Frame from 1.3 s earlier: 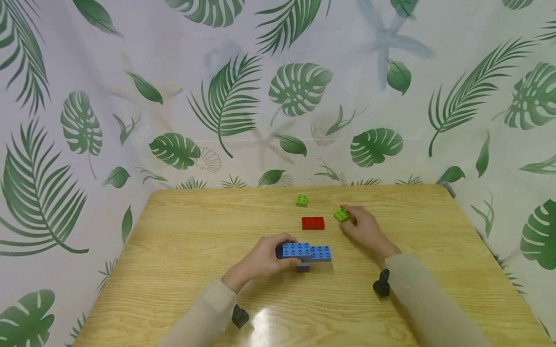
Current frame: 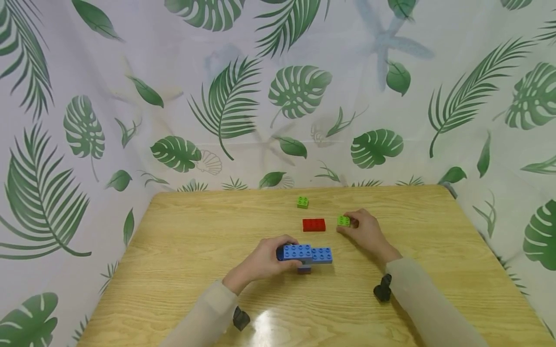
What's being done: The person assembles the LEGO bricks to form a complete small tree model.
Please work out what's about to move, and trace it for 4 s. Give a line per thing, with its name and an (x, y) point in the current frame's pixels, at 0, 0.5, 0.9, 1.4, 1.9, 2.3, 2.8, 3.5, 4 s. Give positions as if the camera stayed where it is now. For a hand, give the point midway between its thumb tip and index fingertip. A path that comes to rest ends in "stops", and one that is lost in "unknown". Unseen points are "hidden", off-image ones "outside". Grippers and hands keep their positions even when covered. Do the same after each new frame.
lime green square brick: (343, 221) (329, 223) (322, 236) (319, 250) stops
right hand: (344, 217) (330, 221) (323, 234) (320, 246) stops

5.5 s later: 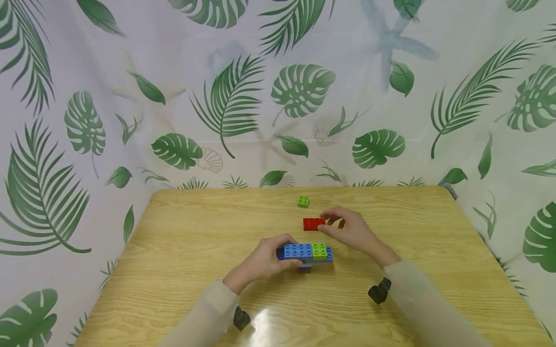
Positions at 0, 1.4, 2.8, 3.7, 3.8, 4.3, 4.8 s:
red rectangular brick: (314, 224) (314, 222) (308, 236) (305, 246) stops
right hand: (325, 218) (323, 219) (318, 233) (317, 242) stops

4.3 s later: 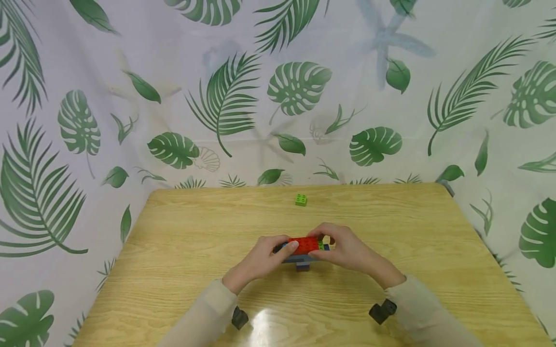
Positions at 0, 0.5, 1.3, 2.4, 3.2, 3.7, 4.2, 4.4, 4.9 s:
right hand: (315, 241) (314, 242) (314, 242) (313, 238) (312, 202) (311, 197) stops

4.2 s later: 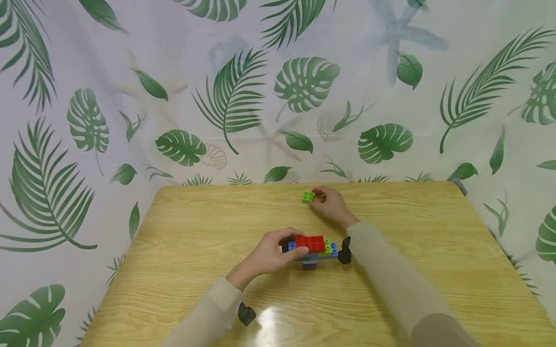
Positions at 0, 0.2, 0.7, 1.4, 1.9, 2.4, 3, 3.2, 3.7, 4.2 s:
lime green square brick: (308, 197) (307, 196) (306, 197) (305, 197) (306, 208) (308, 221) (309, 235) stops
right hand: (317, 195) (315, 196) (315, 196) (314, 196) (314, 206) (317, 218) (318, 231) (318, 233) stops

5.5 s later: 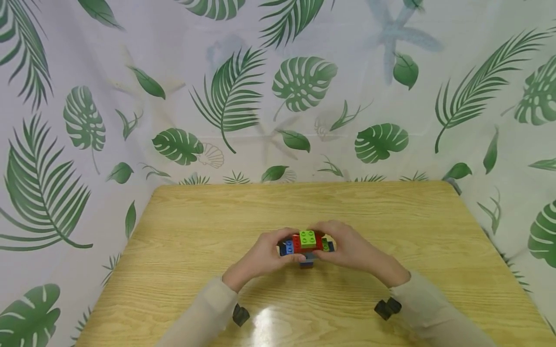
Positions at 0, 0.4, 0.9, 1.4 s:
blue LEGO tree assembly: (307, 256) (306, 252) (299, 228) (295, 226)
lime green square brick: (325, 245) (324, 242) (311, 219) (307, 217)
red rectangular brick: (307, 248) (306, 242) (296, 213) (293, 212)
lime green square brick: (308, 239) (307, 233) (295, 206) (292, 205)
left hand: (310, 240) (304, 240) (295, 219) (292, 218)
right hand: (317, 236) (316, 232) (314, 216) (314, 216)

